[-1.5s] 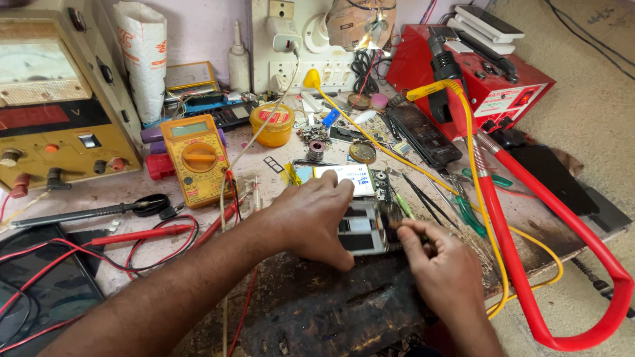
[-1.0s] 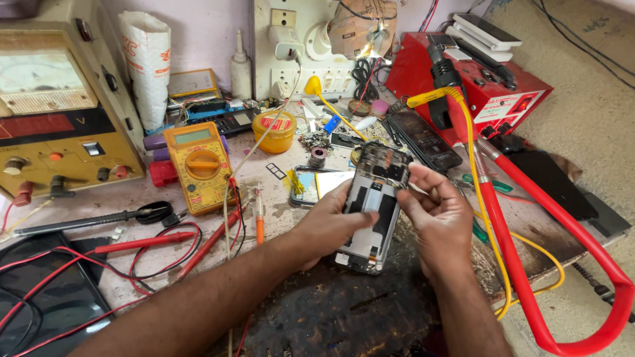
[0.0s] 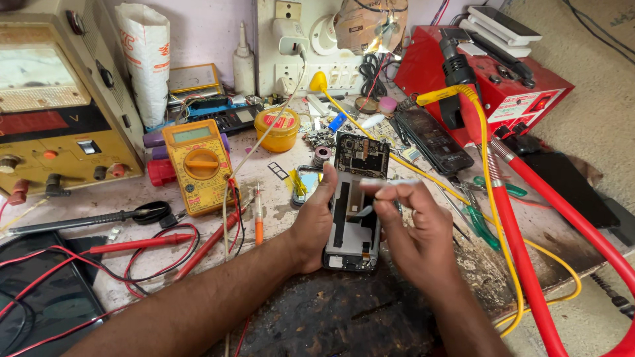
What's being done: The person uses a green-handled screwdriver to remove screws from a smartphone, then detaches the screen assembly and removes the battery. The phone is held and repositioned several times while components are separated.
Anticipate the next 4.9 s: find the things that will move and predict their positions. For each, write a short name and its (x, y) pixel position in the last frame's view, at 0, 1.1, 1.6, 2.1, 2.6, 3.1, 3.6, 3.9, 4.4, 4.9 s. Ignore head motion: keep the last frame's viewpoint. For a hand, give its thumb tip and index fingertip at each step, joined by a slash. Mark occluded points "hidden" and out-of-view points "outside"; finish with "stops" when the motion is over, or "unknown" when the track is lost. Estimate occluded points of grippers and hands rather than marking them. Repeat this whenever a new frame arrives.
opened black smartphone: (356, 203) (354, 202) (357, 204) (359, 208) (362, 209) (361, 205) (357, 189) (362, 189) (356, 172) (362, 176)
left hand: (326, 166)/(380, 195) (332, 169)/(377, 188) (336, 172)/(382, 194) (338, 173)/(387, 196) (343, 175)/(389, 201) (343, 176)/(383, 192) (367, 175)/(355, 166) (377, 195)/(345, 152) (352, 184)/(331, 143) (351, 180)/(336, 150)
right hand: (380, 205)/(381, 199) (368, 280)/(366, 267) (366, 269)/(368, 262) (371, 276)/(363, 263) (380, 255)/(384, 245) (385, 242)/(375, 233) (384, 267)/(394, 237) (393, 258)/(400, 227) (401, 235)/(401, 213) (403, 242)/(402, 220)

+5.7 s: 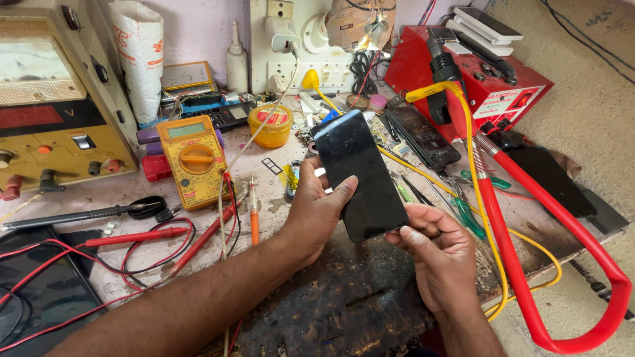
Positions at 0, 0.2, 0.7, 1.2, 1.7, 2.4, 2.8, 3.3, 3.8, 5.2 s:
opened black smartphone: (360, 176) (358, 177) (359, 178) (361, 178) (371, 185) (376, 208) (375, 213) (379, 214) (377, 211) (372, 209)
left hand: (353, 180)/(332, 157) (354, 179)/(334, 160) (357, 184)/(334, 164) (360, 186)/(333, 161) (360, 187)/(354, 152) (377, 216)/(366, 173) (377, 215)/(366, 179) (381, 220)/(366, 178) (380, 221)/(375, 177) (370, 208)/(364, 177)
right hand: (407, 232)/(409, 208) (407, 230)/(408, 208) (411, 225)/(412, 203) (413, 226)/(413, 205) (406, 225)/(402, 211) (406, 214)/(417, 192) (405, 218)/(413, 194) (406, 215)/(413, 192) (408, 217)/(418, 188) (415, 205)/(419, 183)

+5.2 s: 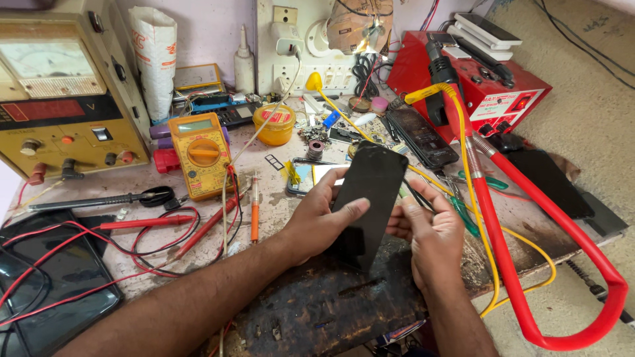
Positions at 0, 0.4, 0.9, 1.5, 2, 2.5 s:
opened black smartphone: (366, 205) (360, 195) (344, 193) (342, 202) (343, 197) (348, 178)
small thin metal blade: (400, 149) (400, 149) (400, 149) (399, 151) (398, 152) (381, 173)
left hand: (363, 203)/(359, 175) (343, 181)/(349, 165) (327, 176)/(333, 167) (350, 185)/(339, 171) (344, 182)/(341, 162) (344, 177)/(328, 141)
right hand: (408, 202)/(414, 182) (377, 221)/(389, 190) (402, 191)/(402, 184) (403, 142)/(406, 142) (403, 161)/(404, 150) (384, 178)/(383, 174)

